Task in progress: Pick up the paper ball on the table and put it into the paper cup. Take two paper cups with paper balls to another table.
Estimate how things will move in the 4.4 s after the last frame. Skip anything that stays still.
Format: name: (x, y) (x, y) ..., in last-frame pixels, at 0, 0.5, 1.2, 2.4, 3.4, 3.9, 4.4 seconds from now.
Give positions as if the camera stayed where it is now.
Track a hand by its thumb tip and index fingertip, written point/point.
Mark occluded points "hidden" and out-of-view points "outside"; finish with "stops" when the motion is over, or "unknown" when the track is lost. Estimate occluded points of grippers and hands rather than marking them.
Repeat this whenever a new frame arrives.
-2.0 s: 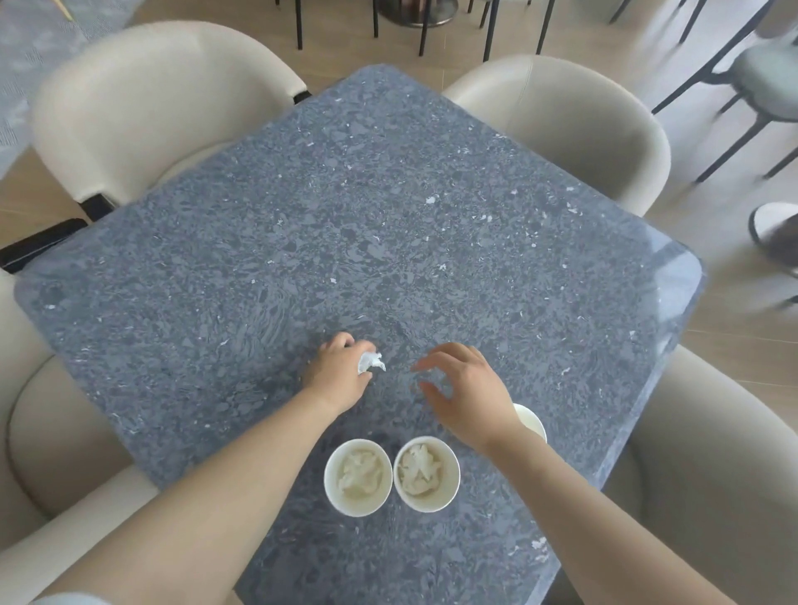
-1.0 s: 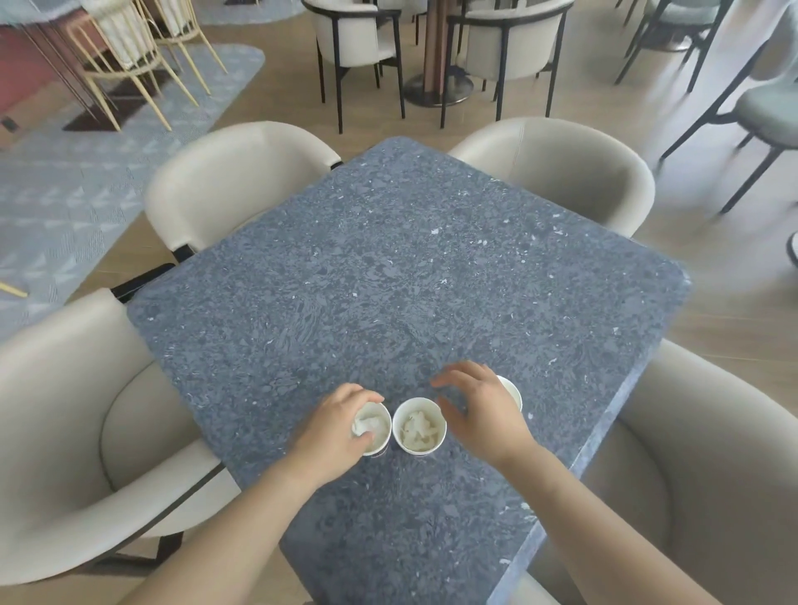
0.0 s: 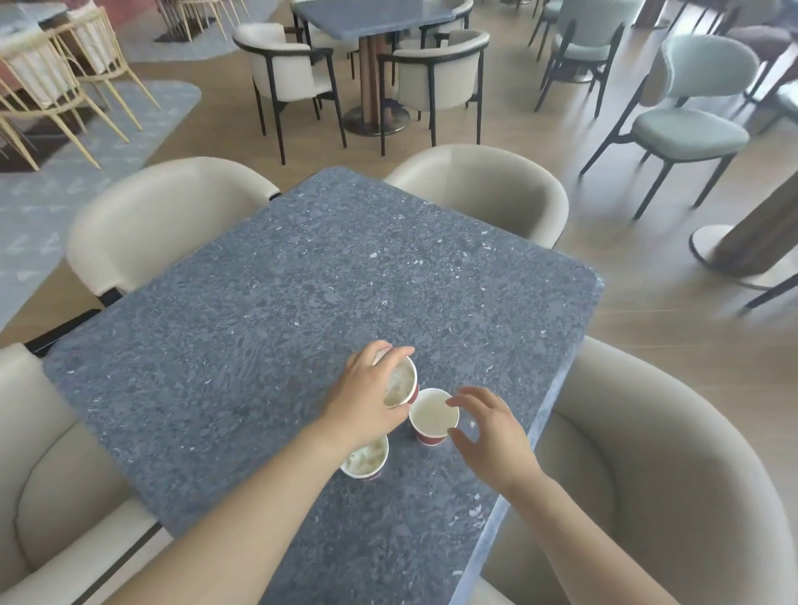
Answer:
red paper cup with tissue inside: (397, 380) (437, 411) (423, 415) (369, 434) hidden hidden hidden
red paper cup with tissue inside: (365, 457) (365, 457) (369, 448) (324, 467) hidden hidden hidden
red paper cup: (433, 417) (433, 417) hidden (367, 470) outside hidden hidden
left hand: (407, 401)/(410, 346) (445, 446)/(443, 373) (381, 477)/(379, 403) (337, 489)/(327, 423) unknown
right hand: (450, 428)/(447, 401) (467, 434)/(467, 399) (415, 436)/(410, 389) (354, 466)/(358, 407) unknown

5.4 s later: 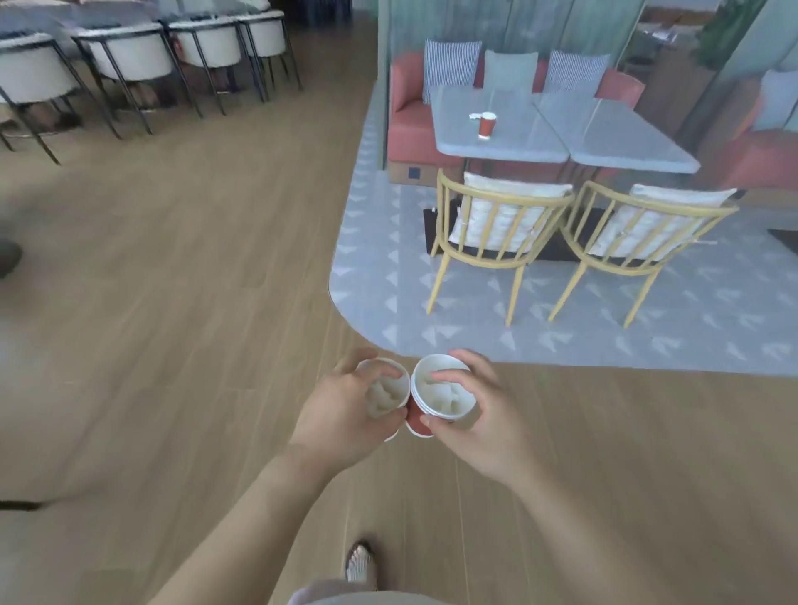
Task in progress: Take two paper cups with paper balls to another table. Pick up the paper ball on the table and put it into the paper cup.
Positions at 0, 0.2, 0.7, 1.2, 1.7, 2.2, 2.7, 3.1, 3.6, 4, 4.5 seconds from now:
red paper cup with tissue inside: (443, 387) (416, 292) (425, 197) (415, 137) (410, 90) (439, 86) (468, 94) (474, 102) stops
red paper cup with tissue inside: (384, 389) (355, 308) (389, 197) (392, 143) (391, 98) (422, 90) (455, 100) (465, 105) stops
red paper cup: (420, 420) (399, 332) (413, 234) (408, 165) (404, 121) (431, 113) hidden hidden hidden (465, 130) (465, 130)
left hand: (406, 411)/(403, 374) (370, 320)/(369, 291) (401, 203)/(403, 185) (398, 145)/(401, 132) (394, 97)/(398, 89) (423, 89)/(428, 84) (454, 97)/(461, 96) (460, 101)/(469, 103) (462, 98)/(473, 99) (476, 92)/(481, 94) (479, 104)/(487, 107)
right hand: (423, 419)/(428, 383) (400, 321)/(405, 290) (413, 210)/(418, 194) (405, 146)/(408, 136) (401, 97)/(407, 89) (430, 92)/(435, 83) (460, 95)/(467, 90) (467, 100)/(476, 98) (468, 99)/(478, 100) (476, 99)/(483, 100) (486, 104)/(494, 107)

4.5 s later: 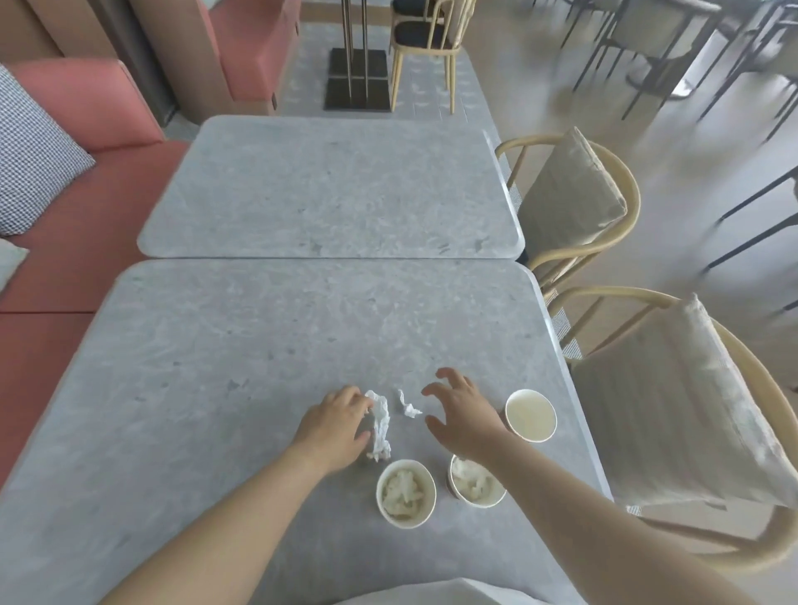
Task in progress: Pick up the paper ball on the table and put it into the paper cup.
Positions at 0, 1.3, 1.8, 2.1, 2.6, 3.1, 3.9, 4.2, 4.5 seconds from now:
long crumpled white paper: (378, 424) (409, 424) (465, 461) (471, 477) stops
small crumpled white paper: (408, 405) (466, 429) (498, 463) hidden hidden hidden hidden hidden hidden
left hand: (369, 428)/(369, 402) (406, 419)/(415, 408) (464, 456)/(474, 443) (482, 477)/(494, 444) (397, 436)/(403, 413) (363, 440)/(366, 416) (388, 455)/(388, 445) (383, 455)/(383, 446) (371, 460)/(370, 455)
right hand: (426, 412)/(423, 387) (452, 432)/(447, 425) (489, 468)/(478, 449) (511, 474)/(504, 450) (445, 435)/(438, 419) (409, 416)/(399, 387) (409, 418)/(395, 372) (413, 422)/(398, 376) (416, 414)/(408, 377)

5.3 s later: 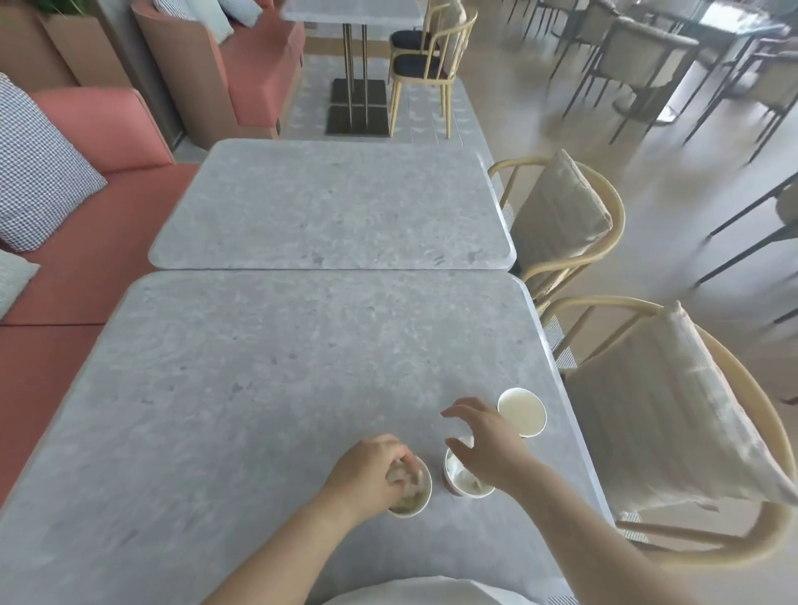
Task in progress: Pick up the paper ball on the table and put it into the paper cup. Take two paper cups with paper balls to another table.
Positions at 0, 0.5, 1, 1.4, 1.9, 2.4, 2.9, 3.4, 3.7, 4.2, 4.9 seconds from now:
red paper cup with tissue inside: (468, 470) (468, 470) (468, 470) (468, 470) (468, 470) (468, 470) (468, 470) (468, 467) (462, 453) (480, 477) outside
red paper cup with tissue inside: (407, 486) (409, 487) (416, 417) (487, 391) (532, 408) (521, 416) (509, 403) (432, 413) (421, 453) (433, 463) outside
red paper cup: (520, 413) (520, 413) (520, 413) (520, 413) (520, 413) (520, 441) (488, 437) (453, 433) hidden hidden hidden
left hand: (406, 482)/(413, 472) (420, 520)/(429, 459) (432, 443)/(433, 386) (506, 416)/(506, 357) (554, 431)/(548, 379) (530, 443)/(516, 384) (522, 426)/(512, 373) (450, 438)/(437, 376) (436, 476)/(430, 421) (443, 491)/(450, 435) outside
right hand: (447, 436)/(439, 410) (472, 458)/(462, 441) (485, 453)/(477, 445) (532, 428)/(530, 401) (564, 420)/(569, 379) (535, 436)/(529, 381) (548, 435)/(540, 389) (476, 492)/(468, 422) (467, 485)/(464, 415) (461, 496)/(498, 439) outside

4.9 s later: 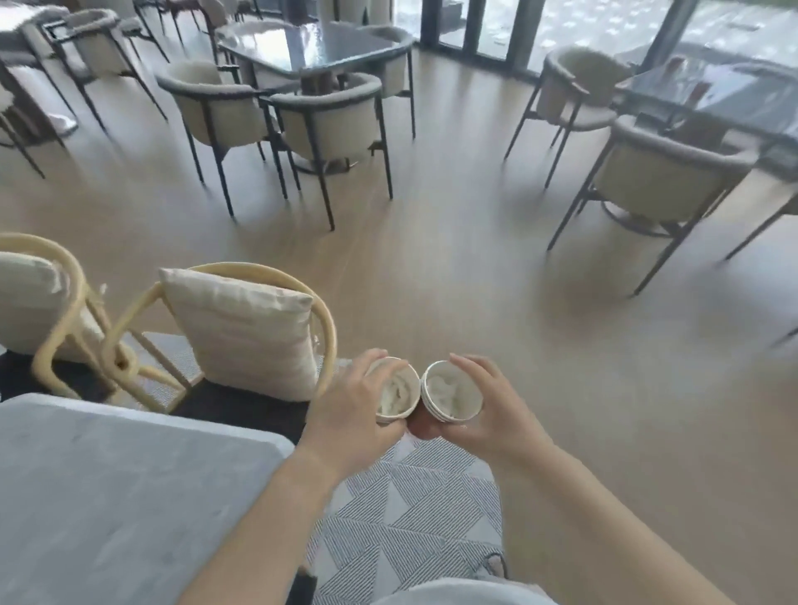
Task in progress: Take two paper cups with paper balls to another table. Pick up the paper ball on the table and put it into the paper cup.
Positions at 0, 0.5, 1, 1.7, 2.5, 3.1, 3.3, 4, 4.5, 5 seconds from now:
red paper cup with tissue inside: (451, 392) (788, 389) outside outside (769, 69) (656, 5) outside (697, 22) (683, 51) (691, 66)
red paper cup with tissue inside: (394, 389) (733, 356) outside outside (755, 49) outside outside (685, 7) (677, 35) (682, 57)
red paper cup: (424, 424) (777, 402) outside outside (770, 77) (654, 15) (645, 1) (687, 25) (674, 52) (683, 66)
red paper cup: hidden hidden outside outside (748, 68) (637, 10) outside (675, 20) (665, 45) (672, 65)
left hand: (407, 418)/(408, 363) (740, 386)/(751, 349) outside outside (743, 64)/(750, 58) (639, 2)/outside outside (675, 16)/(680, 13) (668, 40)/(673, 42) (674, 61)/(677, 63)
right hand: (430, 428)/(443, 357) (772, 403)/outside outside outside (767, 74)/(770, 64) (655, 11)/(655, 4) outside (687, 24)/(692, 19) (677, 49)/(680, 49) (684, 66)/(687, 65)

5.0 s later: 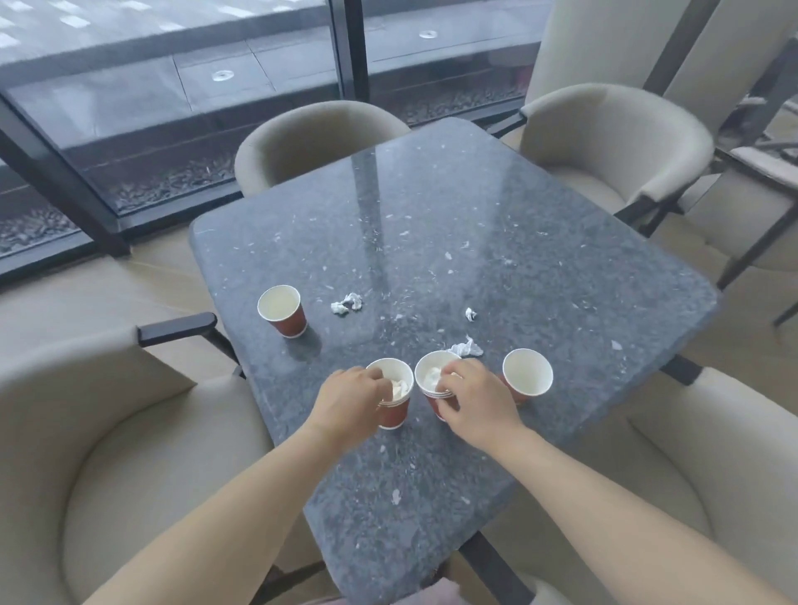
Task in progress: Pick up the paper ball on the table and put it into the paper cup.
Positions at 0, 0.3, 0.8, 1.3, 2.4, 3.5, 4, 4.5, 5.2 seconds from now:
red paper cup with tissue inside: (438, 377) (434, 365) (432, 355) stops
red paper cup with tissue inside: (390, 383) (386, 368) (387, 354) (387, 354) (387, 354) (387, 354) hidden hidden hidden
red paper cup: (439, 407) (424, 387) hidden hidden hidden hidden hidden hidden hidden
crumpled white paper clump: (347, 303) (347, 303) (347, 303) (358, 305) (386, 357) hidden hidden hidden hidden
small white paper ball: (470, 314) (470, 314) (470, 314) (467, 314) (419, 346) hidden hidden hidden hidden
crumpled white paper: (466, 348) (466, 348) (466, 348) (466, 348) (466, 348) (466, 348) (466, 348) (456, 349) (443, 338)
left hand: (381, 402)/(387, 394) (387, 389)/(388, 381) (399, 315)/(400, 302) (352, 309)/(362, 289) (387, 364)/(400, 344) (402, 363)/(410, 324) (414, 317)/(412, 305) (410, 317)/(403, 326) (402, 336)/(391, 338)
right hand: (441, 404)/(444, 397) (431, 396)/(436, 386) (446, 322)/(447, 316) (458, 316)/(456, 303) (416, 347)/(400, 340) (421, 375)/(426, 337) (461, 327)/(455, 310) (469, 345)/(460, 345) (444, 340)/(436, 324)

